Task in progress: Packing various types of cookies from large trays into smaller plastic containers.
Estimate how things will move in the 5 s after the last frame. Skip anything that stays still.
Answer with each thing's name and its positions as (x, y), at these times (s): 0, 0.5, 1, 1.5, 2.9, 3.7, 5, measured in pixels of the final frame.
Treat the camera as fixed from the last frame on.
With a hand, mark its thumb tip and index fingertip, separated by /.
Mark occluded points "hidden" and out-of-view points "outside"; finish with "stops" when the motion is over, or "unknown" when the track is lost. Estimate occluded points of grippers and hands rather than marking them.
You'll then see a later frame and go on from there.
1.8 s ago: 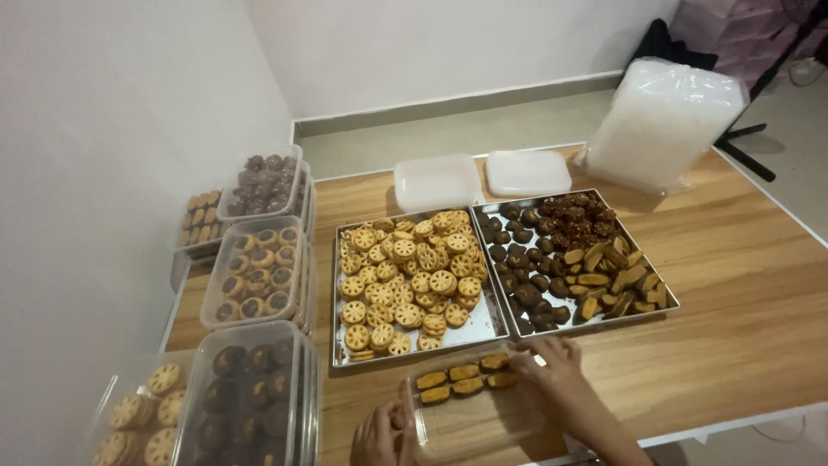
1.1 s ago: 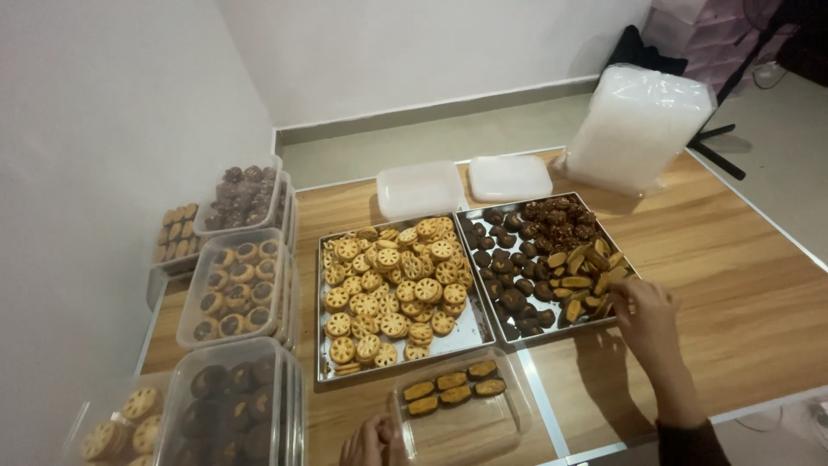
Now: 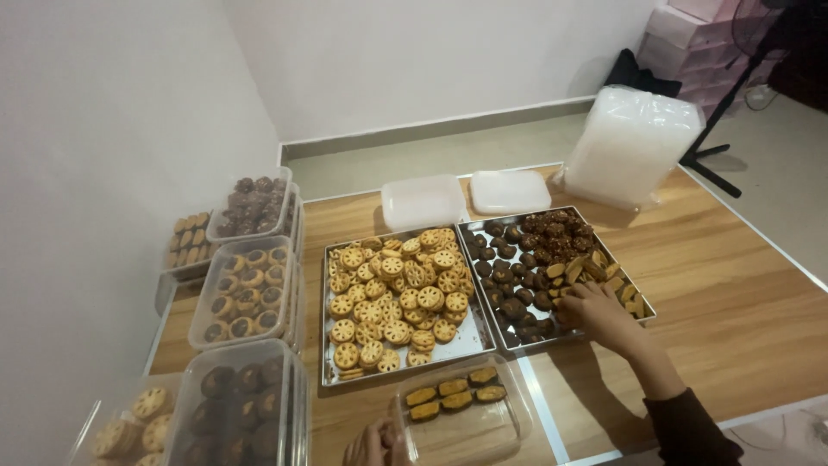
oblong chocolate-edged cookie: (565, 318) (465, 386) (430, 430) stops
left hand: (397, 431)/(392, 423) (402, 435)/(393, 419) (402, 432)/(394, 417) (402, 432)/(392, 417) (418, 452)/(422, 431) (420, 446)/(421, 429) (416, 447)/(413, 419)
right hand: (574, 323)/(558, 312) (472, 399)/(467, 388) (434, 440)/(432, 422) (436, 429)/(437, 420) (433, 427)/(437, 417) (433, 423)/(438, 417) (583, 283)/(557, 270)

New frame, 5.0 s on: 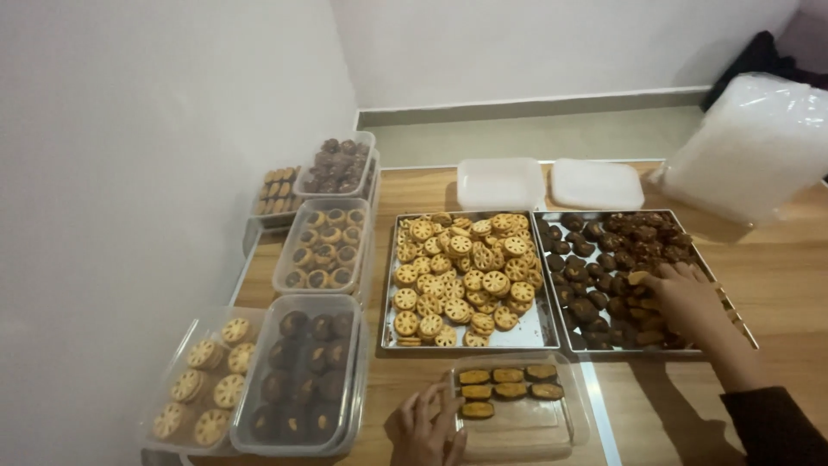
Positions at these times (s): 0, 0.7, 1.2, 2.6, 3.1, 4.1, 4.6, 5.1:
oblong chocolate-edged cookie: hidden hidden hidden (697, 279) (692, 282) (512, 411) stops
left hand: (463, 427)/(463, 400) (462, 427)/(463, 400) (465, 428)/(463, 401) (459, 432)/(459, 402) (460, 431)/(461, 401) (466, 420)/(468, 406) (492, 420)/(470, 394) (498, 408)/(505, 410)
right hand: (670, 298)/(641, 279) (671, 312)/(636, 277) (615, 310)/(599, 298) (691, 290)/(693, 286) (692, 292)/(696, 282) (524, 415)/(528, 406) (525, 417)/(526, 404) (520, 411)/(520, 402)

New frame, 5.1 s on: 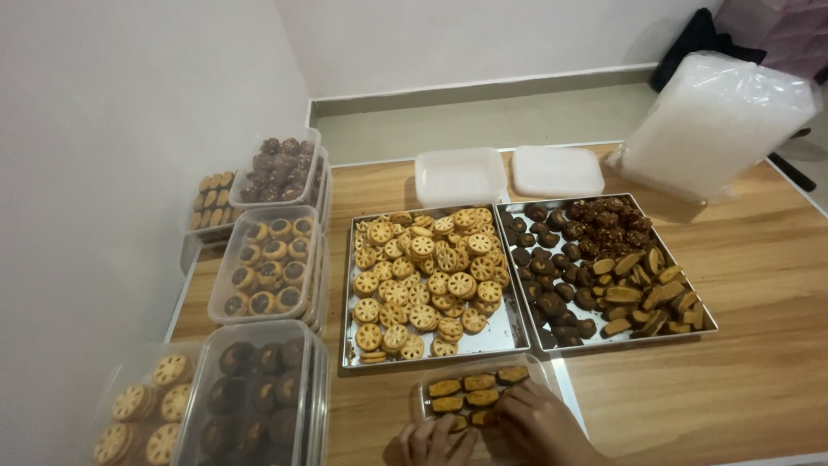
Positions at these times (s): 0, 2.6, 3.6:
oblong chocolate-edged cookie: hidden (630, 328) (522, 410)
left hand: (471, 426)/(478, 429) (417, 436)/(408, 411) (416, 434)/(406, 419)
right hand: (494, 424)/(494, 415) (652, 326)/(646, 318) (535, 411)/(522, 404)

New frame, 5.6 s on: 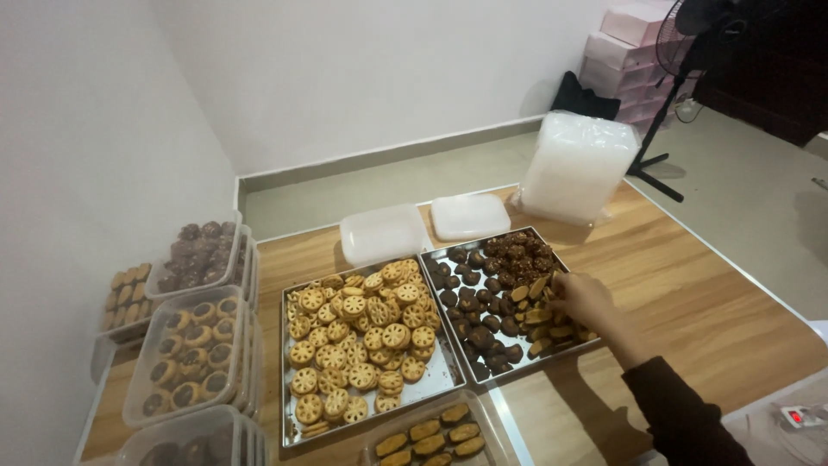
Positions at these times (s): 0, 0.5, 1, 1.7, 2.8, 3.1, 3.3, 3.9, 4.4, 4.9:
oblong chocolate-edged cookie: (556, 283) (552, 283) (535, 328) outside stops
right hand: (547, 308)/(559, 302) (546, 298)/(551, 294) (538, 330)/(537, 319) outside outside outside outside/(408, 453) (436, 464)/(427, 442) (459, 446)/(451, 426) (474, 444)/(464, 424)

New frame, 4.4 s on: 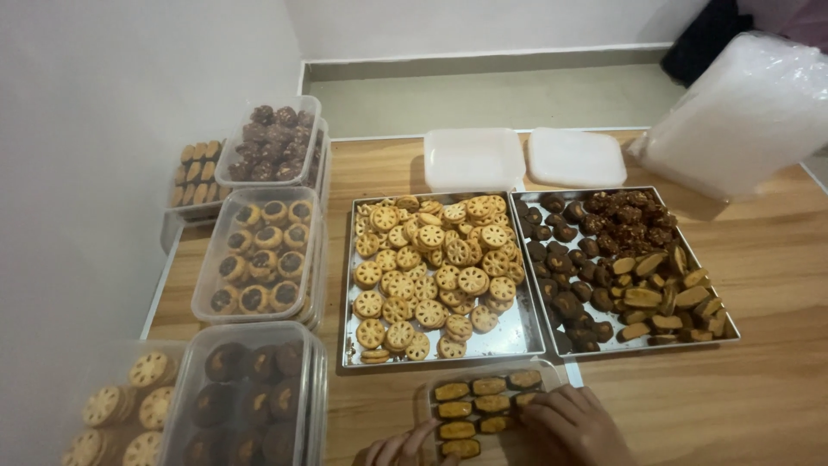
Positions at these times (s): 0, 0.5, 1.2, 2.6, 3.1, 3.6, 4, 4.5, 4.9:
oblong chocolate-edged cookie: hidden hidden hidden (650, 280) (665, 266) (606, 328) (500, 443) stops
right hand: (530, 429)/(525, 406) (543, 428)/(538, 406) (535, 462)/(541, 419) (653, 288)/(670, 284) (671, 278)/(679, 278) (651, 346)/(641, 332) outside/(523, 453) outside (512, 452)/(519, 445)

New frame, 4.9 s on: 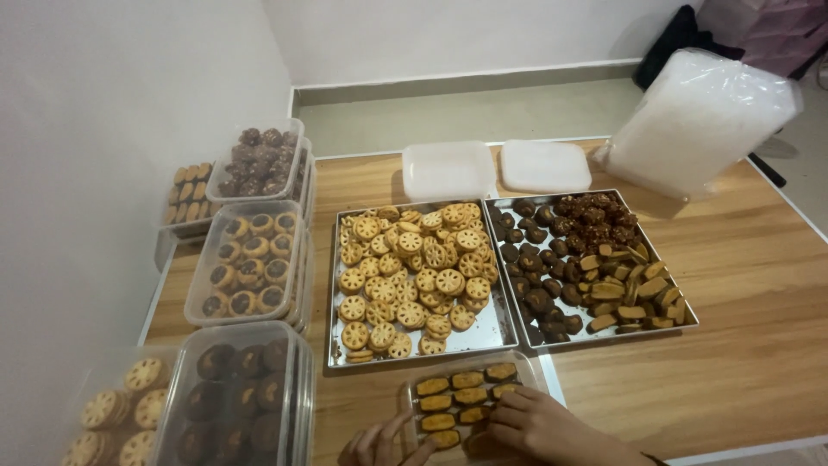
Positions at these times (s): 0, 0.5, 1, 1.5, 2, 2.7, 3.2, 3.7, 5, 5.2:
oblong chocolate-edged cookie: hidden hidden hidden hidden hidden hidden (631, 281) (620, 275) (542, 389) (528, 405)
right hand: (486, 438)/(493, 431) (484, 433)/(483, 425) (486, 441)/(483, 433) (477, 433)/(496, 426) (473, 433)/(496, 426) (525, 406)/(524, 400) (636, 300)/(629, 290) (621, 290)/(618, 284) (553, 388)/(557, 384) (541, 402)/(546, 401)

